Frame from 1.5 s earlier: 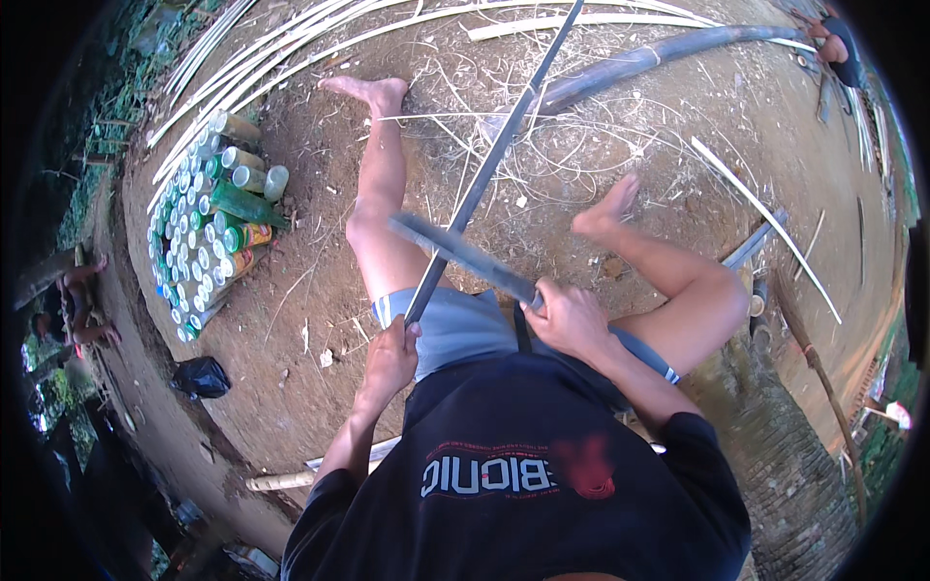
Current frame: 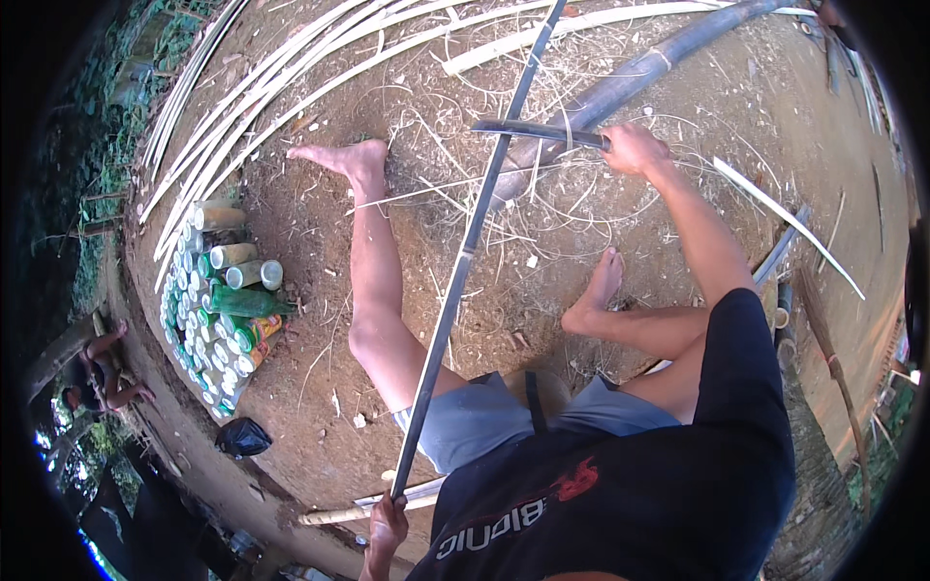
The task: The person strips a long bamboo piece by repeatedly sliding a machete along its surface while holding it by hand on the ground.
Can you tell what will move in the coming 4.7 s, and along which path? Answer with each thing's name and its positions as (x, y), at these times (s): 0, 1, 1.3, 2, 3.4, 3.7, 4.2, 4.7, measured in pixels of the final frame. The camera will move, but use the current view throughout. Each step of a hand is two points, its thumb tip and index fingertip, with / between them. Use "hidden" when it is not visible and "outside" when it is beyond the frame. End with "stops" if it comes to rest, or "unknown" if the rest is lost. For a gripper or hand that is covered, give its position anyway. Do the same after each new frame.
machete with reddish handle: (552, 134) (567, 248) (488, 398) (503, 374) (560, 235) (546, 216) (533, 215) (554, 150)
long split bamboo strip: (468, 250) (468, 305) (471, 335) (463, 335) (460, 344) (459, 326) (460, 296) (457, 294)
left hand: (399, 499)/(394, 494) (418, 481)/(411, 485) (428, 488)/(433, 501) (417, 503)/(418, 520) (409, 523)/(408, 536) (403, 530)/(402, 542) (395, 532)/(396, 542) (370, 449)/(370, 443)
right hand: (606, 153)/(607, 148) (578, 297)/(592, 301) (548, 410)/(560, 403) (583, 351)/(581, 333) (598, 291)/(596, 285) (594, 268)/(592, 261) (603, 222)/(605, 215) (585, 195)/(593, 197)

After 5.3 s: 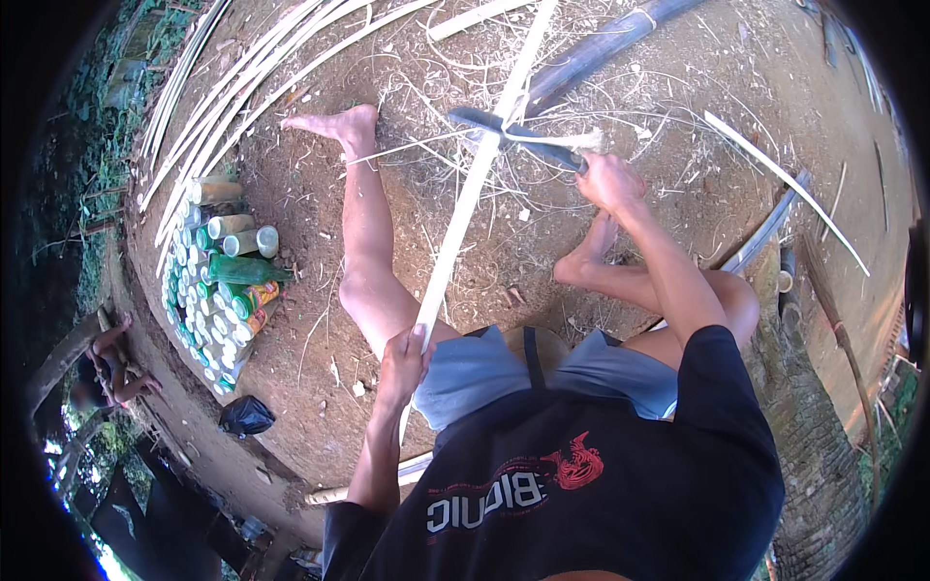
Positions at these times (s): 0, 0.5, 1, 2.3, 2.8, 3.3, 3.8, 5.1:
machete with reddish handle: (530, 141) (491, 236) (530, 135) (564, 241) (473, 260) (492, 203) (526, 210) (490, 206)
long split bamboo strip: (458, 232) (453, 223) (457, 214) (409, 277) (417, 225) (446, 250) (474, 269) (438, 270)
left hand: (419, 321)/(432, 345) (395, 394)/(408, 417) (369, 420)/(382, 448) (408, 323)/(420, 324) (421, 280)/(427, 290) (441, 302)/(445, 320) (460, 330)/(463, 349) (398, 455)/(402, 472)
right hand: (574, 190)/(577, 182) (572, 215)/(571, 205) (568, 184)/(566, 177) (550, 306)/(559, 305) (550, 275)/(558, 262) (559, 257)/(558, 253) (579, 260)/(578, 256) (556, 237)/(556, 231)

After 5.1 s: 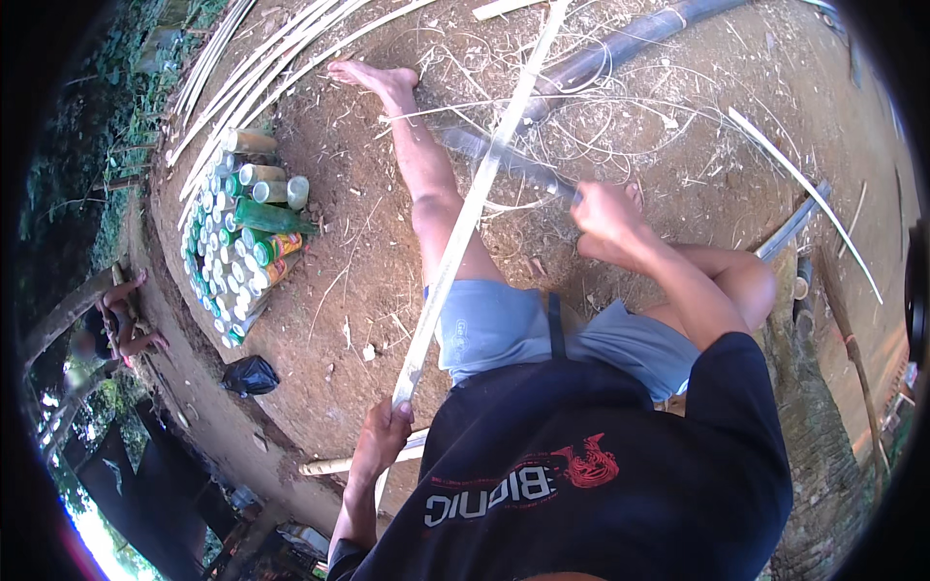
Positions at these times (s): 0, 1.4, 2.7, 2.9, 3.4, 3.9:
machete with reddish handle: (523, 166) (583, 151) (508, 185) (549, 131) (561, 122) (504, 213)
long split bamboo strip: (468, 218) (486, 225) (456, 220) (455, 227) (460, 217) (446, 241)
left hand: (406, 402)/(407, 423) (389, 427)/(384, 427) (373, 429)/(367, 433) (370, 426)/(365, 433) (369, 429)/(364, 434) (379, 418)/(381, 438)
right hand: (584, 200)/(584, 197) (571, 191)/(585, 200) (579, 198)/(577, 199) (584, 179)/(584, 182) (606, 155)/(608, 155) (576, 212)/(576, 212)

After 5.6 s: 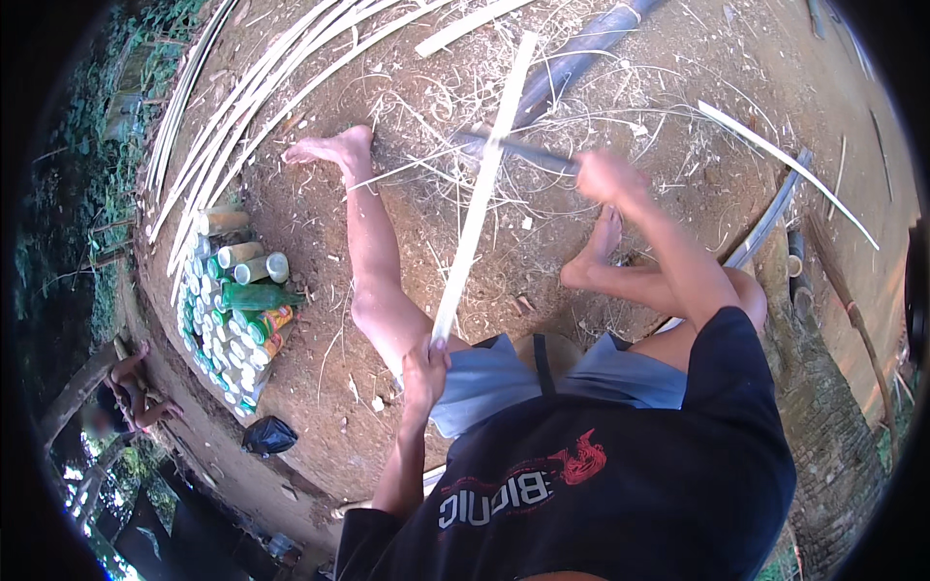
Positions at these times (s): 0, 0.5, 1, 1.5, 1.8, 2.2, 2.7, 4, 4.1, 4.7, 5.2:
machete with reddish handle: (530, 154) (593, 43) (637, 145) (507, 171) (511, 184) (588, 46) (566, 97) outside (598, 51) (539, 93) outside
long split bamboo strip: (456, 283) (462, 281) (439, 287) (442, 242) (446, 236) (467, 243) (472, 253) (471, 176) (485, 206) (464, 135) (472, 140)
left hand: (443, 344)/(445, 355) (425, 384)/(429, 393) (421, 325)/(430, 345) (437, 271)/(448, 286) (439, 270)/(455, 284) (457, 304)/(467, 315) (457, 305)/(470, 319) (448, 338)/(461, 356) (455, 325)/(468, 338) (457, 161)/(482, 183) (460, 176)/(478, 199)
right hand: (585, 176)/(583, 176) (643, 80)/(646, 77) (611, 158)/(622, 165) (586, 223)/(587, 210) (612, 198)/(610, 181) (677, 137)/(675, 117) (658, 172)/(662, 155) (712, 65)/(714, 64) (662, 123)/(665, 120) (628, 132)/(630, 120) (647, 58)/(636, 42)

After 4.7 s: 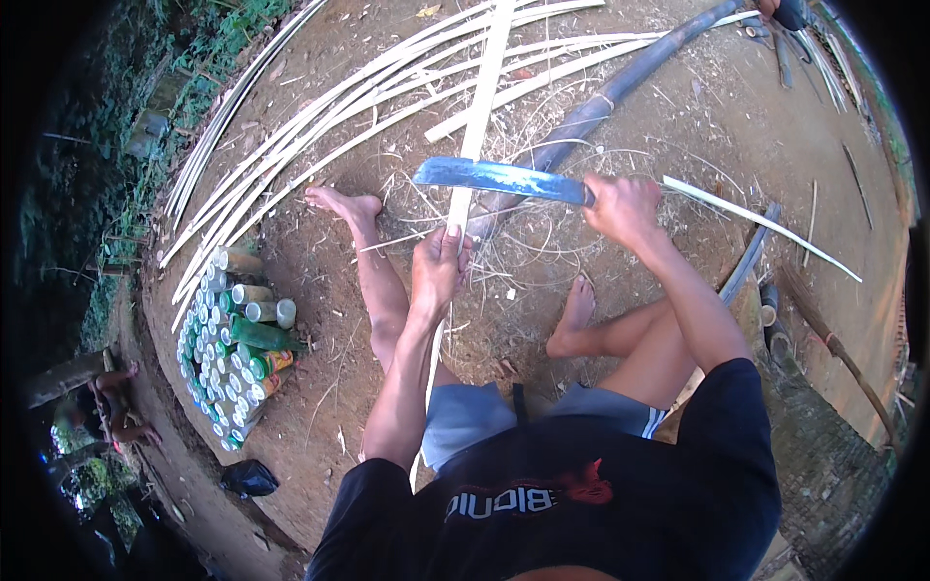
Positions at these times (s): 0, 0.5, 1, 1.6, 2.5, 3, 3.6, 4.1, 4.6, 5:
machete with reddish handle: (519, 180) (534, 97) (536, 65) (588, 44) (662, 14) (547, 376) (537, 311) (529, 298) (472, 296) (484, 182)
long split bamboo strip: (459, 211) (465, 215) (469, 199) (455, 203) (467, 211) (462, 219) (420, 265) (370, 292) (417, 272) (421, 284)
left hand: (453, 230)/(470, 249) (455, 242)/(467, 261) (459, 245)/(472, 267) (446, 241)/(455, 261) (459, 250)/(465, 264) (454, 252)/(455, 249) (418, 303)/(405, 293) (382, 375)/(382, 384) (414, 355)/(404, 356) (417, 346)/(407, 347)
right hand: (588, 209)/(590, 199) (604, 147)/(596, 133) (613, 73)/(611, 65) (616, 98)/(617, 91) (648, 57)/(655, 67) (529, 344)/(529, 349) (521, 318)/(525, 323) (513, 333)/(514, 332) (541, 294)/(546, 283) (556, 232)/(550, 231)

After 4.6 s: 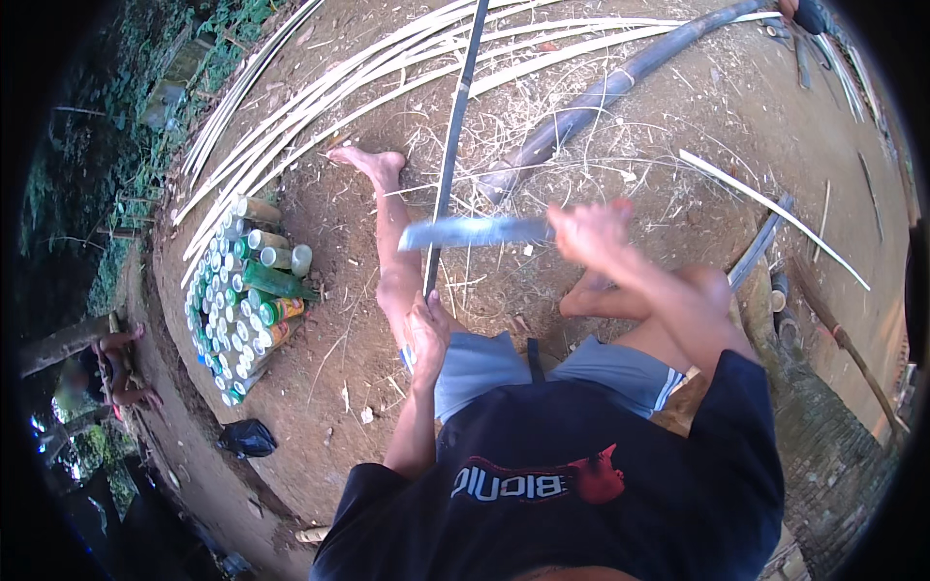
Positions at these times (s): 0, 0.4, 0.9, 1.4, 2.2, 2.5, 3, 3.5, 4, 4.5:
machete with reddish handle: (494, 231) (511, 125) (511, 135) (534, 28) (493, 196) (507, 176) (536, 77) outside (654, 24) (626, 185)
long split bamboo strip: (440, 211) (443, 222) (448, 217) (457, 178) (468, 177) (466, 168) (466, 170) (491, 151) (483, 147) (484, 134)
left hand: (432, 291)/(421, 296) (435, 283)/(425, 286) (436, 290)/(427, 296) (433, 303)/(423, 305) (431, 291)/(439, 310) (436, 284)/(442, 304) (431, 294)/(438, 315) (436, 299)/(443, 320) (433, 301)/(437, 319) (447, 299)/(444, 315)
right hand: (562, 233)/(566, 223) (578, 174)/(572, 174) (594, 125)/(591, 124) (616, 35)/(609, 32) (571, 185)/(574, 178) (591, 165)/(592, 160) (604, 102)/(605, 95) (617, 14)/(622, 12) (637, 47)/(639, 59) (626, 203)/(636, 206)

